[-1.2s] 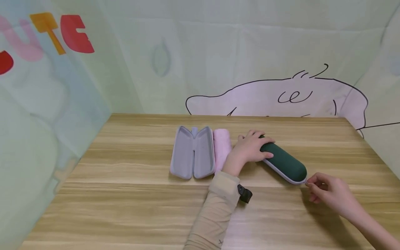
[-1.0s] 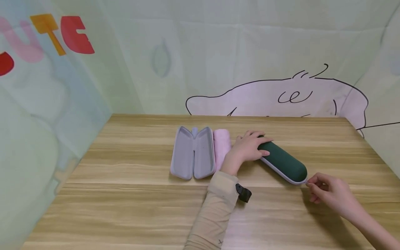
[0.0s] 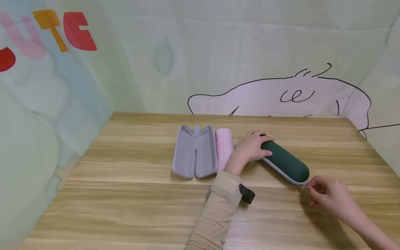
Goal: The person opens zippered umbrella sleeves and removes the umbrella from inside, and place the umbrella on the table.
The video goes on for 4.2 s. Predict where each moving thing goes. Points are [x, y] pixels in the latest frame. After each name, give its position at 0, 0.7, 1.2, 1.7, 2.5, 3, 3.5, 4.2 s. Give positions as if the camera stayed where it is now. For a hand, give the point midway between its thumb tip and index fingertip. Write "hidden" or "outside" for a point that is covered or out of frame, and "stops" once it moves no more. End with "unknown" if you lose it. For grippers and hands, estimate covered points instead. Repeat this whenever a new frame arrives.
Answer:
right hand: [297, 189] [295, 189] [293, 189] [292, 189] [290, 190] [287, 190] [284, 189] [277, 185]

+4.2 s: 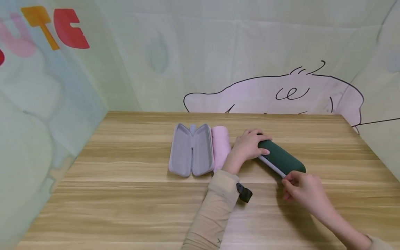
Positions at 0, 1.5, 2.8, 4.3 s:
right hand: [273, 182] [263, 174] [256, 167] [250, 162]

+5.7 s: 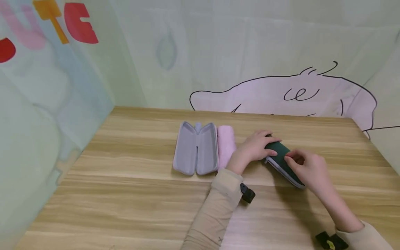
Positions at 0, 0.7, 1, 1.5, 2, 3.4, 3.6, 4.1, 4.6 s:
left hand: [270, 145] [270, 142] [268, 140] [267, 140] [266, 142] [278, 147] [279, 148] [281, 141] [286, 141]
right hand: [277, 157] [284, 152] [285, 153] [285, 153] [287, 154] [290, 153] stops

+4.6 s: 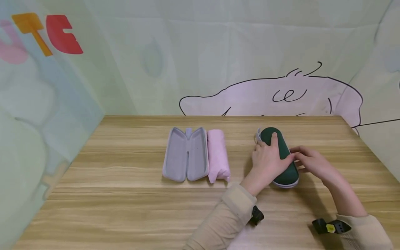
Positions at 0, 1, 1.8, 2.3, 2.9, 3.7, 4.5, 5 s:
green zippered umbrella case: [278, 157] [275, 157] [274, 158] [274, 158] [273, 158] [271, 158] [268, 159] [265, 159]
dark green folded umbrella: hidden hidden [280, 161] [280, 161] [280, 161] [280, 161] [280, 161] [271, 162]
left hand: [275, 143] [276, 145] [274, 146] [268, 142] [261, 137] [253, 135] [247, 139] [241, 141]
right hand: [282, 152] [278, 149] [276, 150] [274, 151] [273, 151] [271, 151] [266, 149] [259, 151]

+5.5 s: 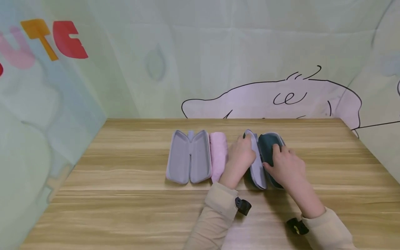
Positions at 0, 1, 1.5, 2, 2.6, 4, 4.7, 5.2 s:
dark green folded umbrella: [273, 160] [275, 161] [276, 160] [275, 158] [278, 154] [299, 148] [301, 149] [304, 151]
right hand: [261, 155] [264, 154] [266, 153] [265, 149] [267, 147] [286, 141] [290, 142] [291, 144]

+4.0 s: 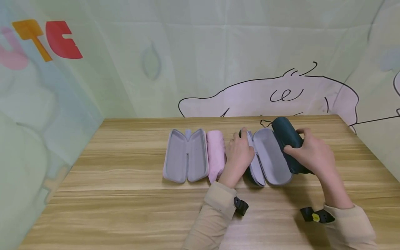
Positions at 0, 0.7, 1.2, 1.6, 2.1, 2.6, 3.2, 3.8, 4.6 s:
dark green folded umbrella: [292, 146] [295, 146] [298, 148] [298, 150] [298, 152] [299, 153] [299, 155] stops
right hand: [283, 139] [286, 140] [288, 142] [288, 143] [288, 145] [288, 147] [289, 148] stops

